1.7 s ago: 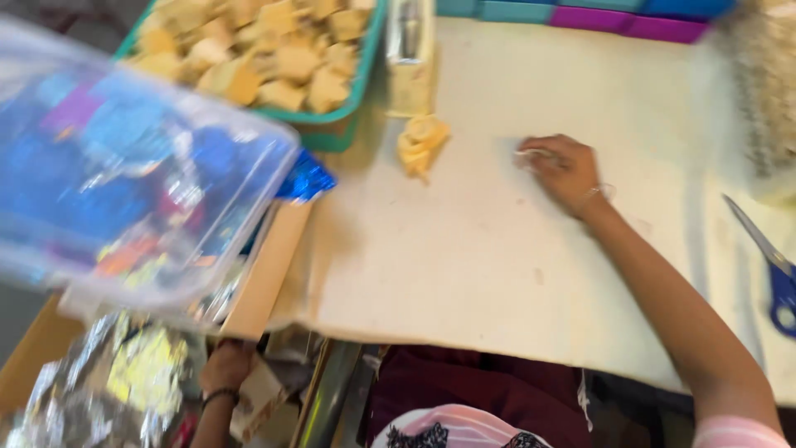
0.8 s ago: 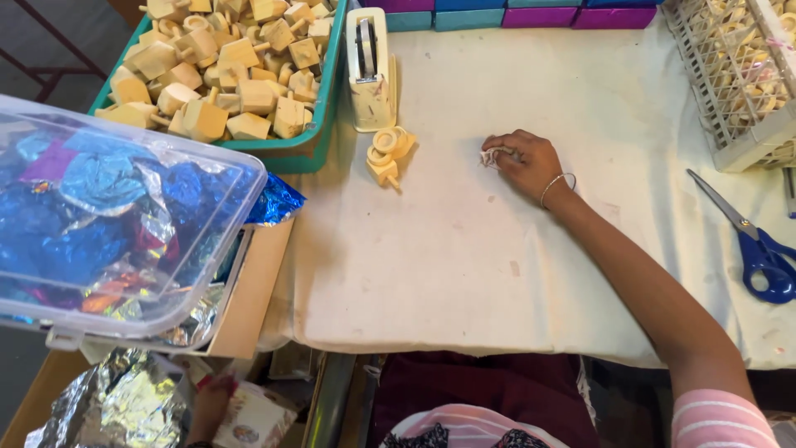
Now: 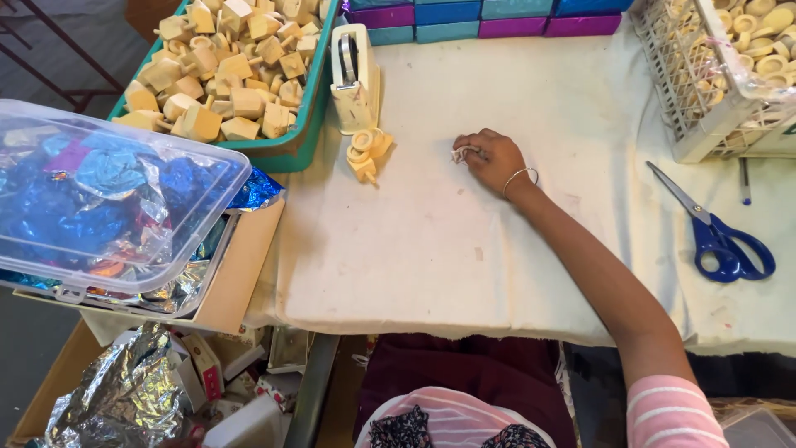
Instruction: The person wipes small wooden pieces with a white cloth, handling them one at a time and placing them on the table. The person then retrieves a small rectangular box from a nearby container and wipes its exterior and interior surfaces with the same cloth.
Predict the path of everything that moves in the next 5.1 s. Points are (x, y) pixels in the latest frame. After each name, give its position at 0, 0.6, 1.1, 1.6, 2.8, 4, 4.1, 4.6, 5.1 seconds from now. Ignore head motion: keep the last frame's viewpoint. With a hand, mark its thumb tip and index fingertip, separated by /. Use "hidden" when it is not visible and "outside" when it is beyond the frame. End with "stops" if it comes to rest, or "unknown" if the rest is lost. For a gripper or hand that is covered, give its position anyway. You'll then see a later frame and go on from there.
white cloth: (460, 154) hidden hidden (528, 62) hidden (491, 118) (495, 131) (453, 141) (453, 159)
floral printed box lid: (306, 323) (427, 150) (450, 123) (489, 137) (485, 126) (474, 130) stops
plain white box tray: hidden (519, 65) (550, 56) stops
right hand: (467, 155)/(456, 148) (469, 153)/(469, 147) (486, 137)/(485, 127) (528, 90)/(548, 34) (457, 145)/(446, 141) (494, 131)/(488, 134) (504, 133)/(500, 137) (459, 147)/(449, 144) (462, 162)/(452, 160)

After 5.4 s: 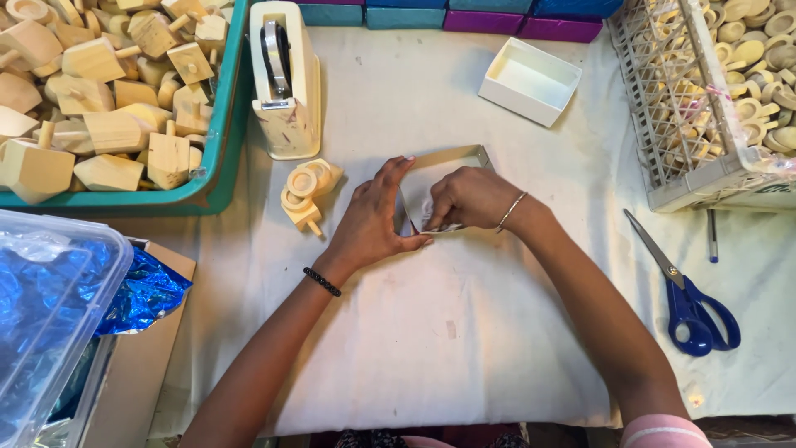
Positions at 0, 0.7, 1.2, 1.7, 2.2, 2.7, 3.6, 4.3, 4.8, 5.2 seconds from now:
white cloth: (433, 214) (439, 245) (449, 239) (495, 226) (447, 202) (440, 192) (468, 190) (472, 169) (475, 169) (479, 161)
floral printed box lid: (446, 188) (448, 188) (446, 189) (448, 193) (471, 226) (471, 229) (467, 223) (454, 203) (449, 202) (450, 197)
left hand: (429, 244)/(408, 157) (424, 244)/(411, 162) (426, 245)/(412, 161) (428, 247)/(412, 161) (434, 268)/(435, 190) (435, 273)/(439, 192) (435, 269)/(440, 190) (434, 254)/(437, 197) (436, 252)/(413, 220) (435, 250)/(411, 217)
right hand: (444, 227)/(431, 229) (439, 245)/(425, 233) (454, 241)/(440, 230) (505, 227)/(478, 214) (447, 203)/(435, 178) (440, 189)/(433, 172) (471, 191)/(462, 176) (470, 165)/(481, 146) (477, 170)/(481, 153) (477, 162)/(483, 141)

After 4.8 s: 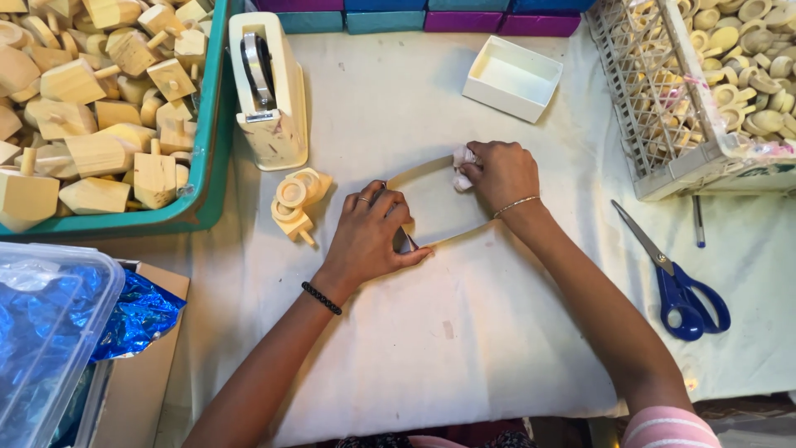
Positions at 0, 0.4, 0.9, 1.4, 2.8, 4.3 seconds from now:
white cloth: (463, 168) (466, 159) (467, 172) (480, 166) (452, 218) (460, 176)
floral printed box lid: (438, 203) (439, 198) (436, 196) (444, 189) (415, 173) (426, 183)
left hand: (428, 253)/(403, 223) (427, 251)/(401, 221) (429, 251)/(401, 222) (423, 251)/(410, 218) (406, 230)/(403, 194) (419, 233)/(405, 177)
right hand: (465, 169)/(467, 152) (464, 161)/(468, 140) (471, 169)/(477, 167) (488, 168)/(482, 160) (460, 219)/(443, 209) (469, 183)/(463, 175)

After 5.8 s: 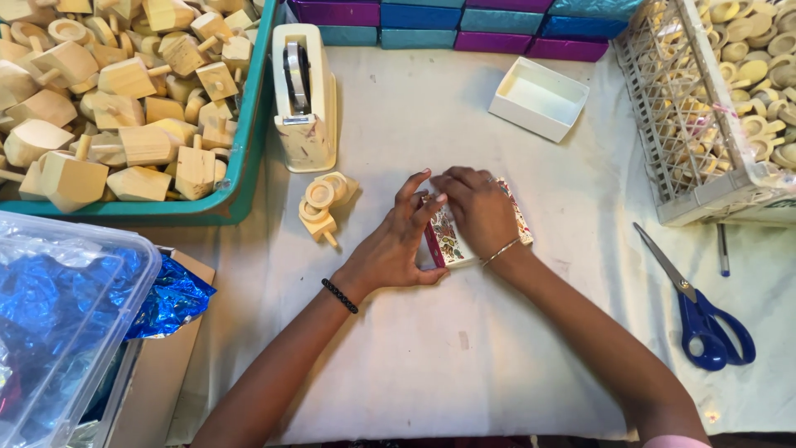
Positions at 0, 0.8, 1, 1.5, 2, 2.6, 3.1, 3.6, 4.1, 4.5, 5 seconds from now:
white cloth: hidden (502, 195) (499, 202) (435, 226) (450, 216) (494, 183) (530, 168) (517, 188) (499, 208) (461, 193) (416, 196)
floral printed box lid: (473, 225) (455, 200) (450, 201) (458, 199) (455, 200) (458, 199) (460, 202) (454, 202) (454, 212) (452, 208) (464, 198)
left hand: (445, 273)/(445, 193) (437, 253)/(440, 188) (438, 253)/(435, 184) (436, 253)/(419, 167) (441, 254)/(425, 175) (442, 252)/(425, 176) stops
right hand: (447, 198)/(436, 184) (505, 183)/(503, 172) (506, 192)/(506, 182) (443, 224)/(435, 215) (466, 210)/(457, 193) (514, 176)/(510, 173) (532, 161)/(526, 153) (537, 170)/(528, 170) (521, 180)/(518, 164) (474, 197)/(467, 179) (423, 272)/(411, 224)

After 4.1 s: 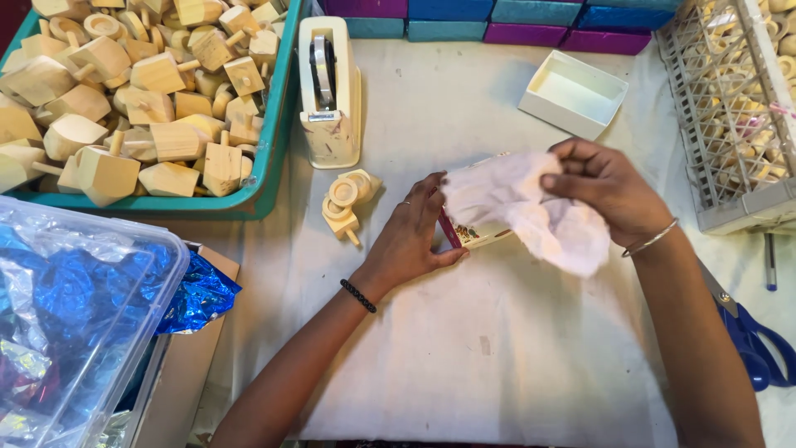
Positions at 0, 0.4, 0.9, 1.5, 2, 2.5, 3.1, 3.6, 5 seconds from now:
white cloth: (529, 209) (488, 191) (442, 193) (471, 159) (508, 163) (462, 217) (479, 229) (517, 198) (535, 170)
floral printed box lid: (480, 212) (479, 207) (492, 198) (480, 205) (483, 204) (501, 196) (492, 196) (489, 197) (501, 212)
right hand: (554, 180)/(552, 163) (502, 196)/(495, 177) (446, 271)/(435, 222) (470, 211)/(473, 161) (481, 230)/(526, 170) (481, 263)/(458, 223) (496, 246)/(473, 219) (540, 231)/(514, 205) (546, 178)/(542, 149)

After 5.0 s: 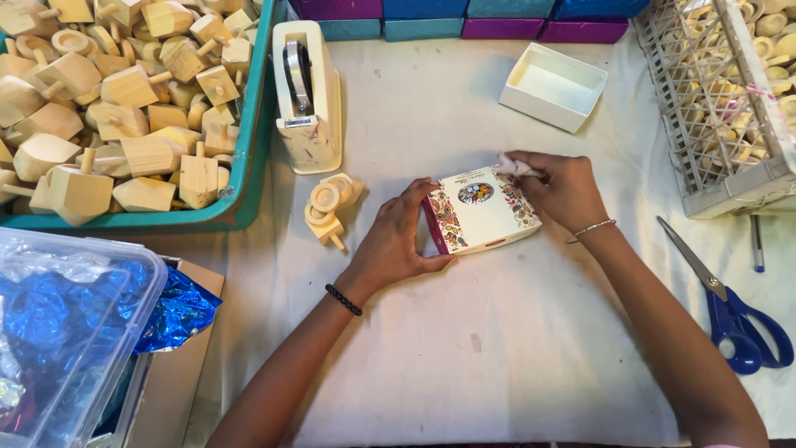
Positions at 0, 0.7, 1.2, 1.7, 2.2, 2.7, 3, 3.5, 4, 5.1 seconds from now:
white cloth: (514, 167) (507, 179) (429, 229) (448, 255) (456, 203) (482, 208) (511, 207) (497, 228) (467, 194) (448, 253)
floral printed box lid: (481, 210) (481, 214) (494, 248) (496, 241) (496, 241) (496, 241) (495, 239) (487, 225) (485, 232) (495, 219)
left hand: (453, 262)/(432, 182) (451, 265)/(432, 180) (453, 291)/(454, 197) (451, 290)/(447, 192) (456, 286)/(448, 190) (456, 288)/(454, 201) (455, 287)/(455, 202) (456, 276)/(448, 197) (457, 274)/(445, 198) (451, 279)/(449, 197)
right hand: (525, 174)/(518, 145) (526, 197)/(519, 177) (466, 243)/(443, 225) (473, 259)/(446, 252) (461, 221)/(456, 207) (491, 211)/(481, 198) (518, 207)/(510, 197) (507, 230)/(493, 210) (478, 223)/(457, 197) (481, 284)/(457, 272)

